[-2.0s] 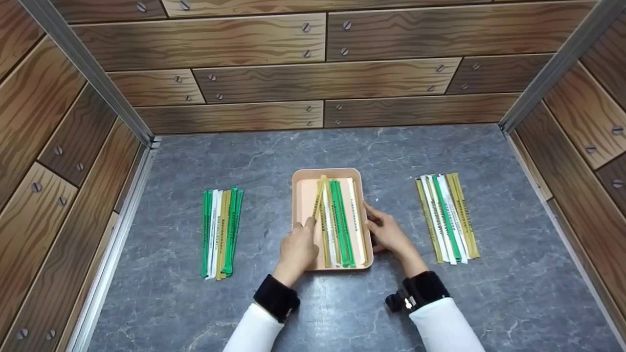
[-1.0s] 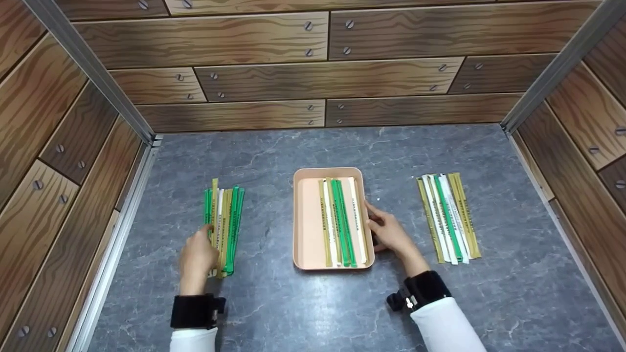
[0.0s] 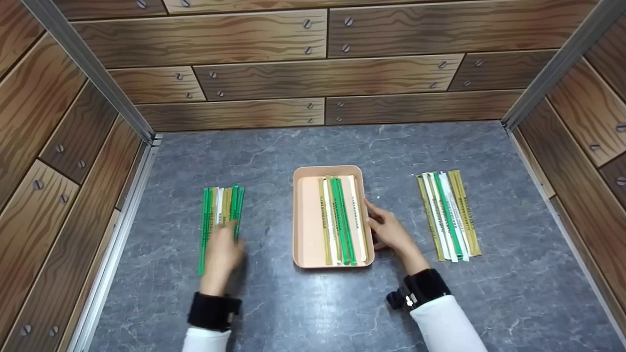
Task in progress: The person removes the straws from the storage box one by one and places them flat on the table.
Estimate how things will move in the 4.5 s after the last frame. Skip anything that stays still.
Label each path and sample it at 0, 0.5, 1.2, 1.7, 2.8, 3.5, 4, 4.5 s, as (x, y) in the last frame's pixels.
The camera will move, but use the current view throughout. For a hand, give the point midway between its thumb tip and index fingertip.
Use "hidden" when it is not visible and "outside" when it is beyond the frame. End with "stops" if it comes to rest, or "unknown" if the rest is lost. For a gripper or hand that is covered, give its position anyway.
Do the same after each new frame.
gold paper-wrapped straw: (324, 221) (324, 221) (324, 220) (318, 220) (297, 187) (232, 199) (197, 219) (200, 229)
left hand: (251, 233) (324, 232) (338, 236) (326, 239) (305, 212) (237, 224) (207, 237) (207, 242)

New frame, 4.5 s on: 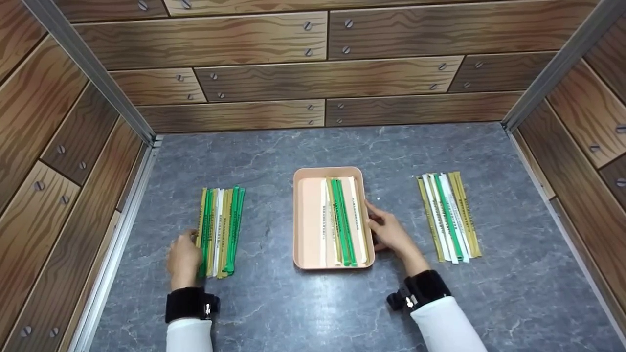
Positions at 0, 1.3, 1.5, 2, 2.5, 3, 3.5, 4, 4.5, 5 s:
white paper-wrapped straw: (324, 222) (324, 222) (324, 222) (324, 221) (320, 217) (283, 196) (237, 216) (237, 222) (236, 227) (243, 227)
left hand: (208, 243) (320, 223) (331, 229) (334, 234) (325, 234) (288, 223) (244, 235) (243, 240) (242, 241) (250, 235)

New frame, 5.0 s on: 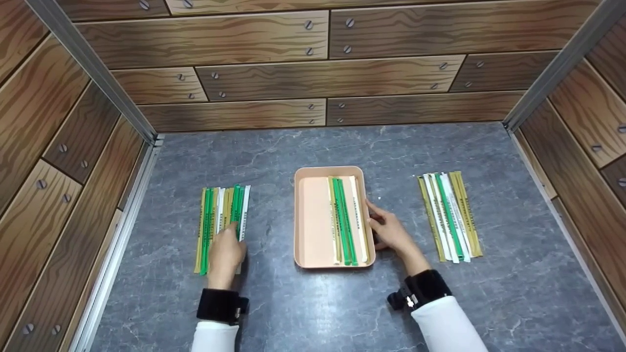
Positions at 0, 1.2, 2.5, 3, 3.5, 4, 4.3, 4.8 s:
gold paper-wrapped straw: hidden hidden hidden (340, 215) (343, 219) (409, 199) (454, 210) (459, 213)
left hand: (251, 234) (305, 214) stops
right hand: (373, 214) (374, 213) (345, 228) (345, 227) (353, 220) (422, 213) (460, 217) (461, 216)

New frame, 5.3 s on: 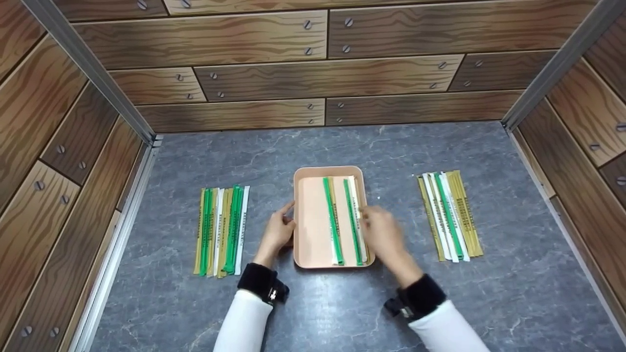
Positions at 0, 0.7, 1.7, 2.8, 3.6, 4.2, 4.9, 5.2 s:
white paper-wrapped straw: (357, 218) (348, 217) (376, 206) (437, 212) stops
right hand: (369, 218) (357, 231) (387, 215) (431, 216) (350, 227) (355, 232) (353, 226) (354, 219)

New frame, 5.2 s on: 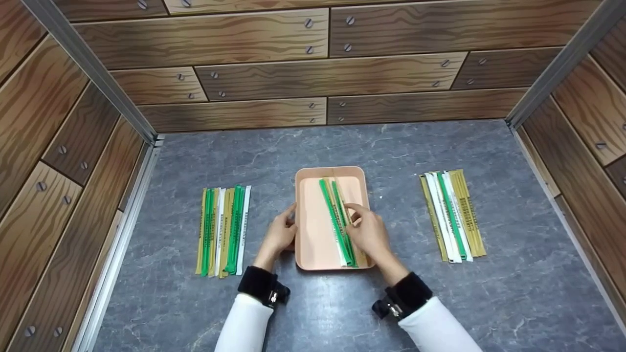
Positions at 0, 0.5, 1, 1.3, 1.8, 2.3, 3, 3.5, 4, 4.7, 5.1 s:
gold paper-wrapped straw: (348, 223) (394, 212) (452, 210) (449, 214) stops
green paper-wrapped straw: (335, 222) (335, 222) (335, 222) (335, 222) (335, 222) (335, 222) (335, 221) (335, 221) (352, 204) (437, 203) (458, 213)
right hand: (356, 219) (403, 213) (456, 216) (458, 218) (430, 213) (372, 218) (343, 232) (346, 230) (363, 218) (447, 217) (467, 224)

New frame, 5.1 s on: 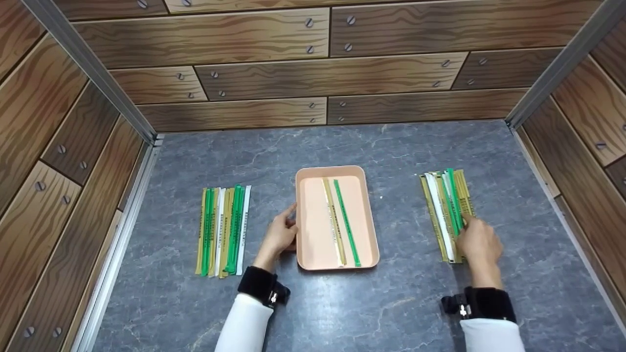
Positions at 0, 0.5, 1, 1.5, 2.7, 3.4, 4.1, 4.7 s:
green paper-wrapped straw: (346, 223) (346, 223) (346, 223) (347, 222) (355, 215) (433, 207) (438, 215) (438, 217)
right hand: (467, 224) (455, 220) (385, 219) (356, 232) (367, 225) (443, 220) (443, 221) (363, 226)

